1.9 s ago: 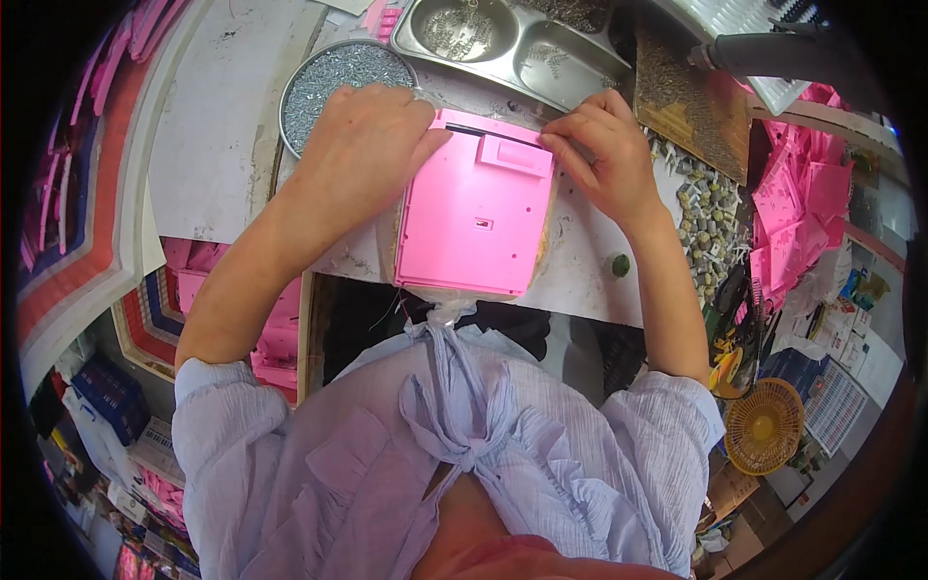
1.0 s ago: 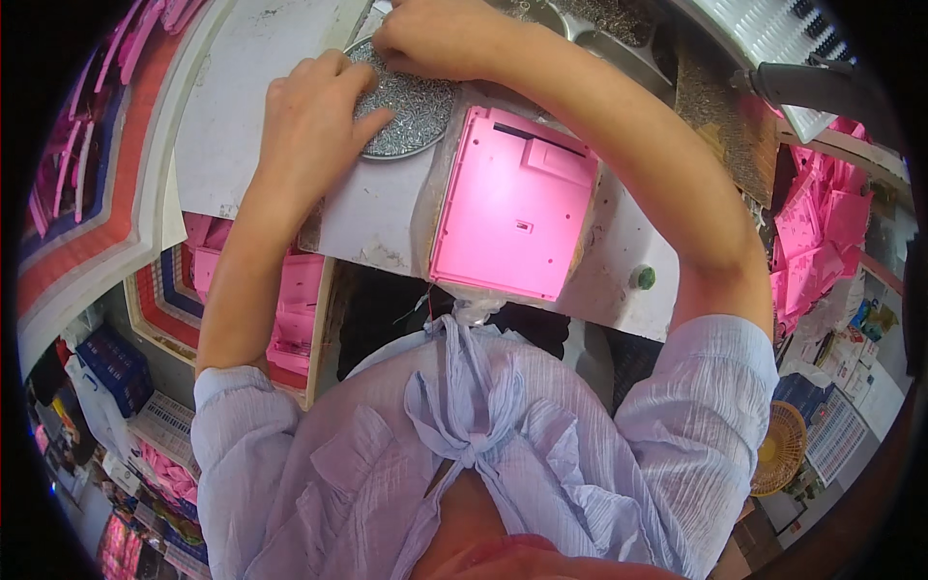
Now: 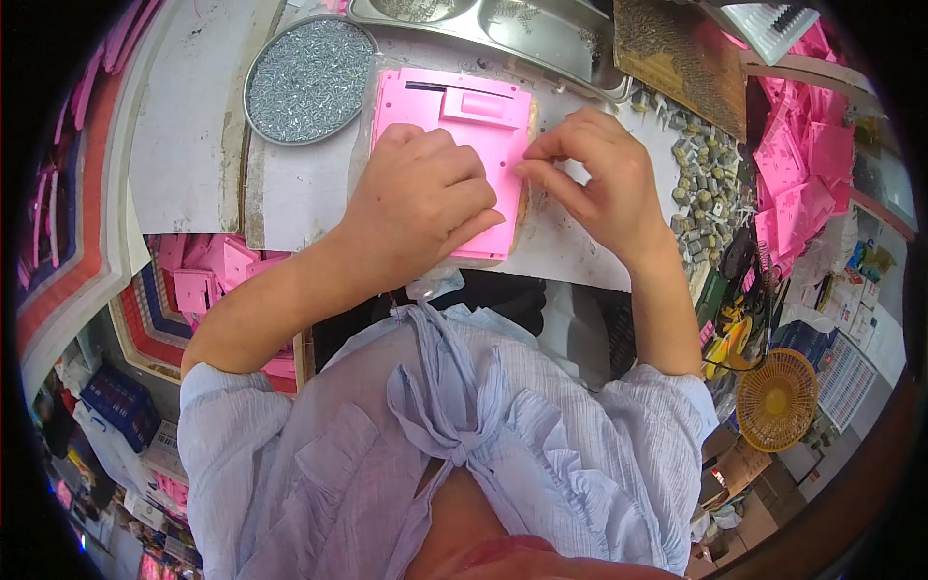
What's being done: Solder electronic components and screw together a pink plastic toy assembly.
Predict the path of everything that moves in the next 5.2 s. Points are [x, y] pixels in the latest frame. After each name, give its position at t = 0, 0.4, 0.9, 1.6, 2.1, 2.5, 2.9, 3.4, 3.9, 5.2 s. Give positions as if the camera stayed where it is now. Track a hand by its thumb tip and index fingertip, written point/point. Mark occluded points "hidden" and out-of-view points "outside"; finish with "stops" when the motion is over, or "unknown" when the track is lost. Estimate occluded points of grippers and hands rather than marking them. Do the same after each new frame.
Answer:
gray electric screwdriver: hidden hidden hidden hidden hidden hidden [725, 261] [681, 281] [692, 308] hidden
left hand: [488, 220]/[478, 205] [476, 239]/[477, 212] [466, 197]/[474, 180] [482, 204]/[494, 191] [415, 189]/[396, 186] [440, 215]/[438, 206] [455, 229]/[455, 213] [423, 185]/[417, 159] [316, 79]/[300, 80] [370, 261]/[363, 255]
right hand: [526, 172]/[542, 162] [554, 219]/[576, 206] [535, 205]/[553, 193] [538, 227]/[547, 214] [496, 225]/[507, 199] unknown

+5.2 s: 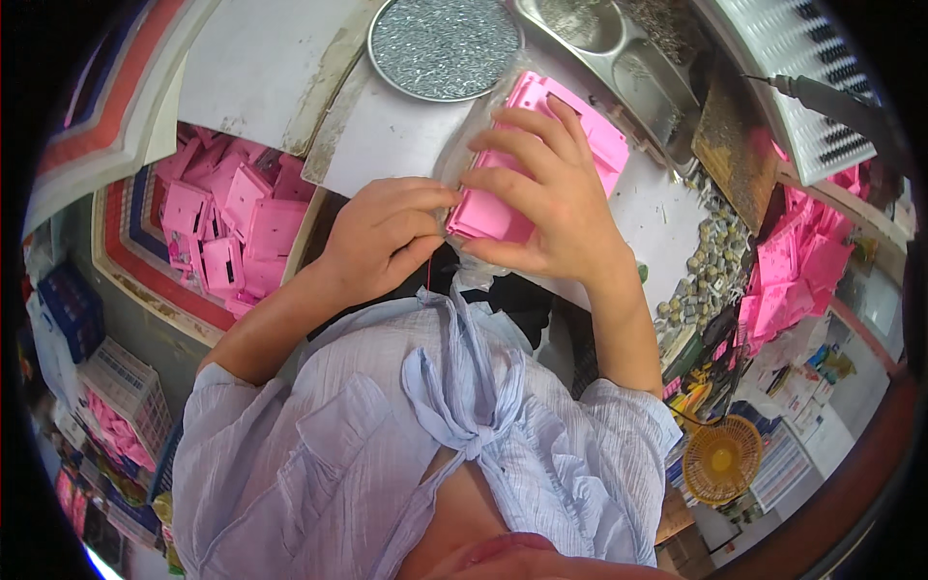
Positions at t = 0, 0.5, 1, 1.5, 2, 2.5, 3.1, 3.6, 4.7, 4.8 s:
gray electric screwdriver: [841, 107] [841, 107] [841, 107] [841, 107] [841, 107] [841, 107] [842, 206] [817, 308] [708, 354] [686, 358]
left hand: [434, 236]/[431, 228] [438, 243]/[445, 223] [437, 244]/[442, 225] [508, 251]/[499, 238] [533, 217]/[519, 206] [534, 224]/[529, 214] [554, 222]/[551, 210] [541, 217]/[537, 208] [532, 231]/[563, 211] [535, 230]/[566, 209]
right hand: [478, 227]/[477, 178] [480, 229]/[477, 190] [476, 229]/[473, 187] [470, 230]/[485, 145] [563, 216]/[589, 170] [594, 184]/[602, 190] [852, 184]/[851, 164] [798, 283]/[801, 235] [641, 339]/[655, 328] [606, 315]/[629, 301]

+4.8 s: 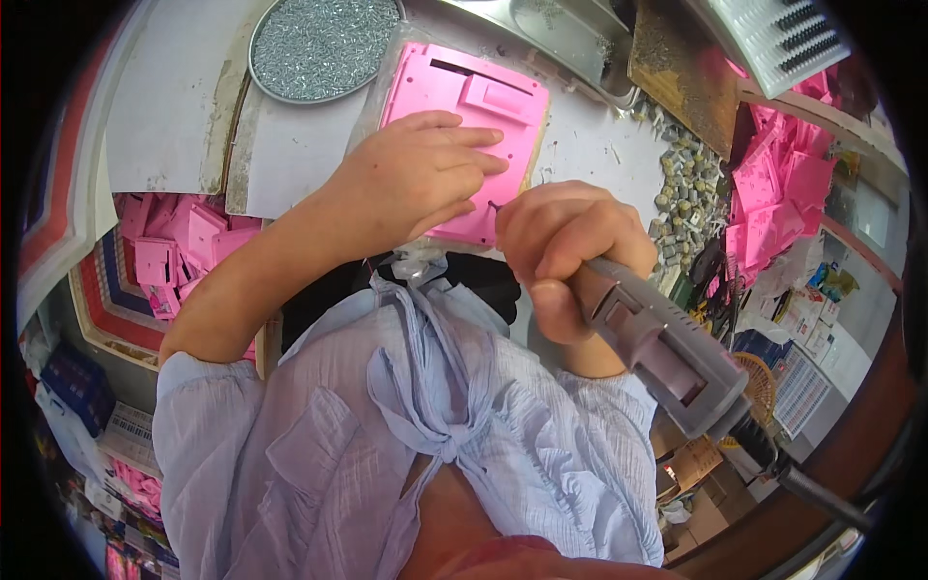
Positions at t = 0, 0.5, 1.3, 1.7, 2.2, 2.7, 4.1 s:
closed pink plastic toy case: [461, 142] [462, 142] [462, 142] [459, 146] [459, 146] [453, 145] [309, 161]
gray electric screwdriver: [638, 326] [695, 241] [783, 175] [725, 231] [687, 58] outside [610, 114]
left hand: [463, 203]/[491, 173] [464, 207]/[477, 182] [468, 205]/[469, 189] [442, 191]/[437, 179] [376, 116]/[351, 114] [412, 203]/[383, 198] [322, 61]/[316, 46]
right hand: [528, 289]/[561, 265] [567, 204]/[596, 187] [739, 152]/[730, 100] [728, 318]/[687, 209] [655, 18]/outside outside [430, 116]/[455, 74]

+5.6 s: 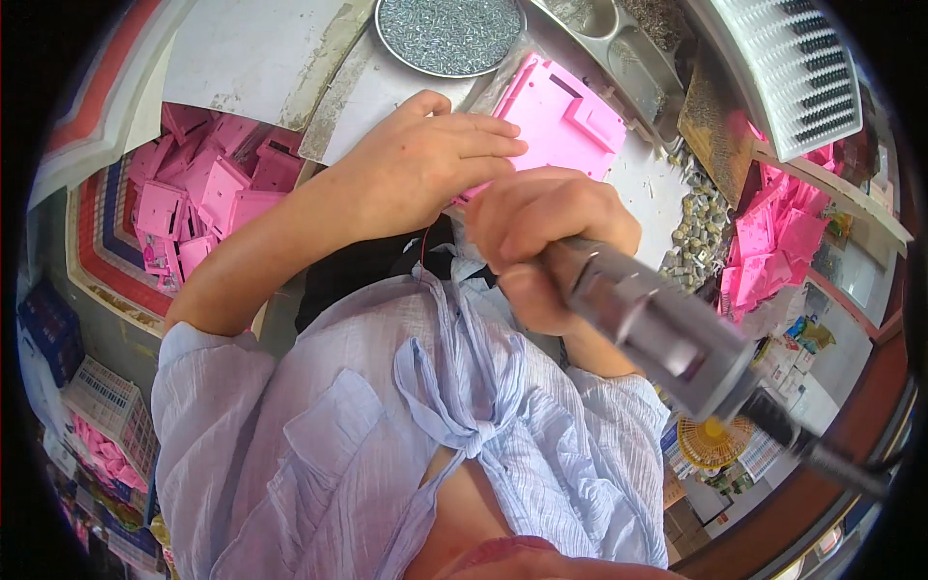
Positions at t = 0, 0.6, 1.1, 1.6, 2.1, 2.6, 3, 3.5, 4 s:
closed pink plastic toy case: [544, 142] [599, 181] [618, 185] [605, 176] [562, 175] [587, 173] [603, 175] [590, 179] [586, 179]
gray electric screwdriver: [631, 307] [737, 347] [749, 347] [744, 304] [730, 262] [757, 249] [770, 260] [775, 324] [740, 301]
left hand: [463, 186]/[510, 164] [521, 198]/[559, 198] [519, 192]/[543, 191] [566, 139]/[596, 109] [581, 130]/[594, 100] [572, 135]/[588, 94] [572, 139]/[584, 99] [574, 136]/[585, 94] [579, 136]/[588, 99]
right hand: [487, 271]/[516, 245] [666, 329]/[657, 295] [642, 335]/[639, 296] [626, 256]/[632, 242] [611, 231]/[617, 212] [710, 197]/[707, 186] [720, 203]/[716, 184] [711, 279]/[699, 254] [659, 253]/[661, 236]

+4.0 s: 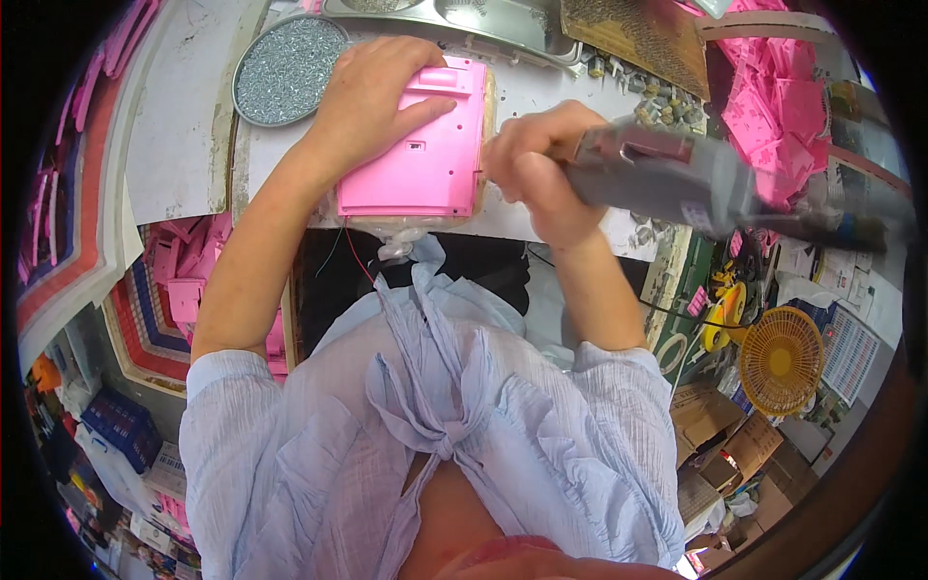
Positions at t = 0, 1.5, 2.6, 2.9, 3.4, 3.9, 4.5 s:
gray electric screwdriver: [638, 171] [722, 18] hidden hidden hidden hidden hidden
open pink toy housing with circuit board: hidden hidden [377, 159] [417, 144] [415, 134] stops
right hand: [528, 171]/[530, 150] [655, 20]/outside [438, 100]/[396, 95] [481, 141]/[486, 95] [488, 179]/[480, 146] [424, 216]/[416, 190] [369, 238]/[365, 212]

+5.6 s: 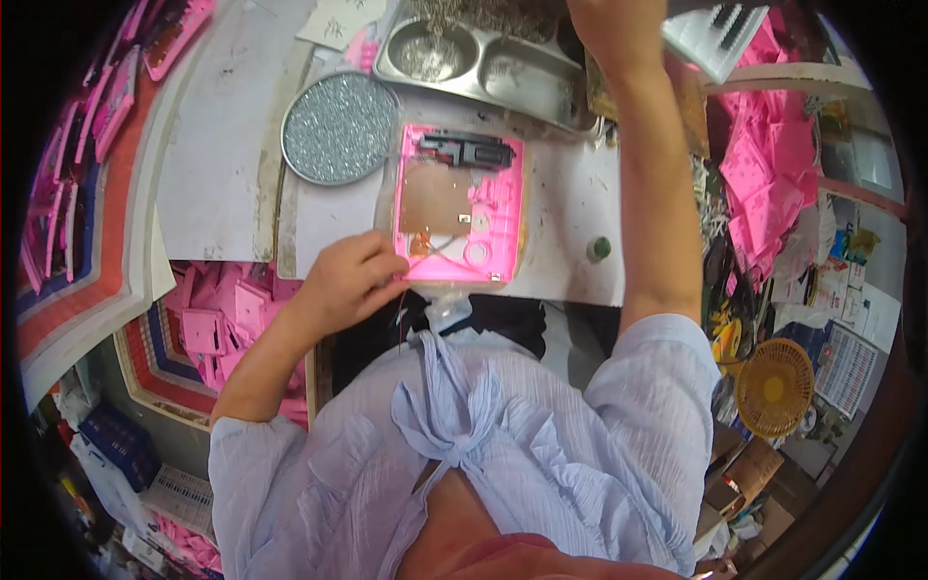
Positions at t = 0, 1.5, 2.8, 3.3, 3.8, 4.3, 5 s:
small white plastic latch: hidden [596, 159] [515, 282] [564, 248] [506, 227] [483, 225] [486, 225]
left hand: [403, 288]/[399, 271] [427, 201]/[432, 184] [491, 278]/[497, 280] [494, 199]/[482, 189] [445, 215]/[444, 203] [455, 216]/[453, 206] [460, 264]/[476, 248]
right hand: outside [607, 176]/[616, 167] [530, 292]/[530, 262] [565, 266]/[566, 242] [522, 241]/[524, 223] [496, 238]/[500, 221] [555, 252]/[558, 231]

